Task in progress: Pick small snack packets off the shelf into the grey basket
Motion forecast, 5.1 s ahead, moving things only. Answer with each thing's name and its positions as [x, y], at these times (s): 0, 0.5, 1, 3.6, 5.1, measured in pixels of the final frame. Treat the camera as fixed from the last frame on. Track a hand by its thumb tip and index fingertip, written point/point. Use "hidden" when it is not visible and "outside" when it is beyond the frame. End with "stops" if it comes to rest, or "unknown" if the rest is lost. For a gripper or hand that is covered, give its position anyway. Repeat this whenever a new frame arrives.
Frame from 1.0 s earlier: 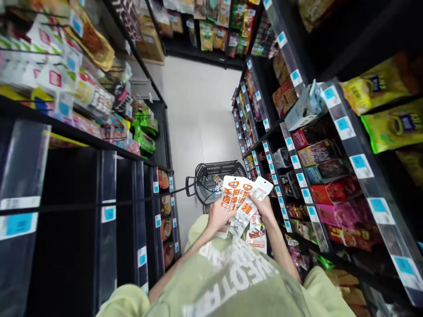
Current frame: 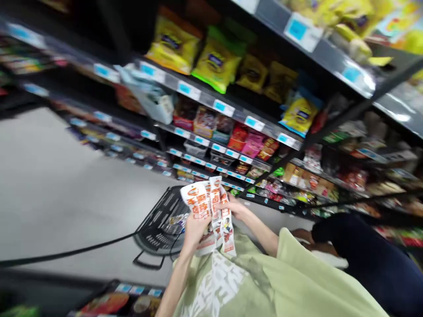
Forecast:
white and orange snack packet: [198, 211] [224, 212] [236, 205] [301, 187] [290, 188]
white and orange snack packet: [221, 214] [241, 213] [266, 222] hidden [323, 158]
white and orange snack packet: hidden hidden hidden [313, 191] [333, 179]
left hand: [215, 214]/[210, 208] [239, 224]/[232, 211] [245, 219]/[240, 211] [313, 197]/[304, 192] [299, 189]/[293, 188]

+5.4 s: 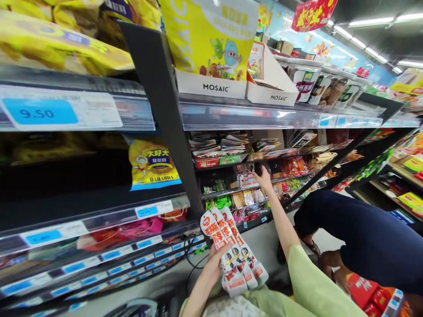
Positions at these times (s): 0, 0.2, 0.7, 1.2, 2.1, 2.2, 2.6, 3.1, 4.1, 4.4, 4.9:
white and orange snack packet: [221, 249] [220, 246] [221, 246] [217, 254] [221, 248] [223, 247] [216, 254] [217, 255] [216, 239] [213, 252] [218, 253]
white and orange snack packet: [243, 246] [242, 241] [242, 238] [261, 195] [251, 174] [251, 174] [251, 174] hidden hidden hidden hidden
white and orange snack packet: [235, 248] [234, 245] [234, 242] [229, 252] [234, 238] [236, 236] [258, 211] [250, 178] [245, 174] [245, 174] hidden
white and orange snack packet: hidden hidden hidden hidden hidden hidden [224, 242] [225, 236] [245, 224] [259, 201] [250, 175]
left hand: [230, 245]/[227, 237] [232, 243]/[228, 238] [231, 242]/[227, 238] [227, 250]/[225, 244] [233, 246]/[230, 237] [233, 246]/[230, 235] [225, 249]/[223, 238] [226, 262]/[226, 252] [226, 244]/[220, 237] [218, 265]/[216, 250] [223, 269]/[222, 255]
right hand: [251, 172]/[255, 167] [243, 224]/[242, 229] [245, 248]/[246, 257] [260, 210]/[261, 201] [238, 265]/[235, 264] [239, 259]/[236, 260] [259, 228]/[258, 222] [253, 178]/[255, 175] [245, 235]/[246, 227] [259, 216]/[260, 206] [249, 173]/[253, 166]

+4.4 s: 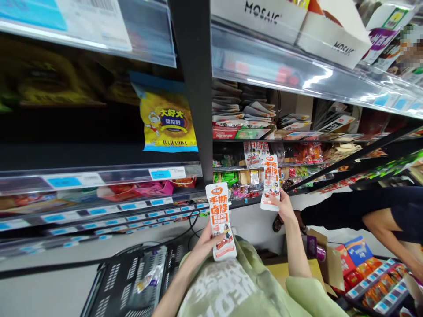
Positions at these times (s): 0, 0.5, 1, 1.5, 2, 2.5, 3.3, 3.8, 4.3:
white and orange snack packet: [220, 220] [225, 222] [231, 206] [257, 192] [267, 153] hidden hidden hidden hidden
white and orange snack packet: [270, 182] [264, 154] [265, 153] [265, 153] hidden hidden hidden hidden hidden
left hand: [225, 232]/[223, 218] [229, 236]/[228, 224] [238, 226]/[235, 216] [249, 223]/[250, 214] [247, 232]/[248, 228] [229, 246]/[230, 239] outside/[96, 313] [128, 296]/[121, 295] [153, 269]/[154, 264]
right hand: [269, 196]/[270, 187] [264, 152]/[268, 146] [235, 231]/[232, 230] [262, 209]/[260, 207] [271, 160]/[273, 155] [256, 180]/[259, 171] [109, 283]/[122, 265] [123, 271]/[122, 265] [144, 255]/[138, 252]

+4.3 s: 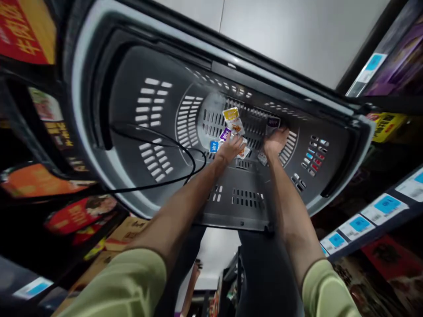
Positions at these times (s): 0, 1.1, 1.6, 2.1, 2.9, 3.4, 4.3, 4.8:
bunch of purple and white snack packets: [231, 141] [237, 145] [286, 239] hidden hidden hidden hidden hidden
left hand: [238, 151]/[245, 147] [238, 156]/[244, 156] [256, 244]/[249, 180] unknown
right hand: [267, 137]/[278, 127] [255, 149]/[256, 148] [361, 310]/[349, 277] unknown

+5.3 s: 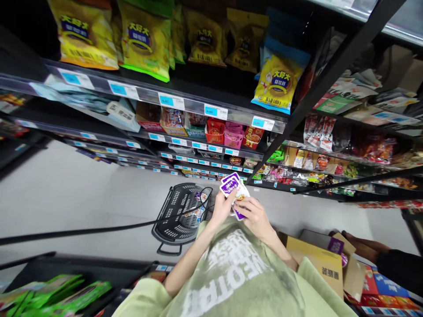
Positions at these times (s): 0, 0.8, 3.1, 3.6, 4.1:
bunch of purple and white snack packets: [235, 194] [236, 201] [327, 167] hidden hidden
left hand: [237, 190]/[236, 193] [229, 198]/[230, 195] unknown
right hand: [241, 211]/[231, 210] [248, 212]/[251, 218] [325, 168]/[326, 168] unknown

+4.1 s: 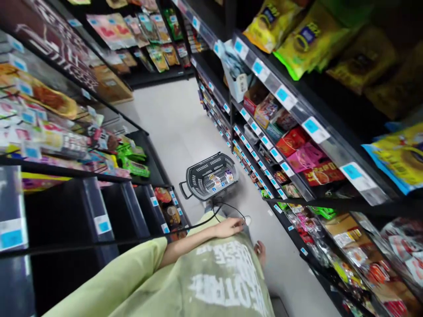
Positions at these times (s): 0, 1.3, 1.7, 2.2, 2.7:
bunch of small purple, red and blue snack packets: hidden [225, 175] [226, 175] [225, 177] [213, 164]
left hand: [242, 227]/[246, 227] [223, 177]/[224, 175] [221, 177]/[222, 175] [221, 177]/[223, 175] [202, 166]/[203, 164]
right hand: [254, 237]/[251, 236] [227, 174]/[223, 169] [228, 174]/[225, 171] [226, 177]/[225, 176] [215, 165]/[212, 163]

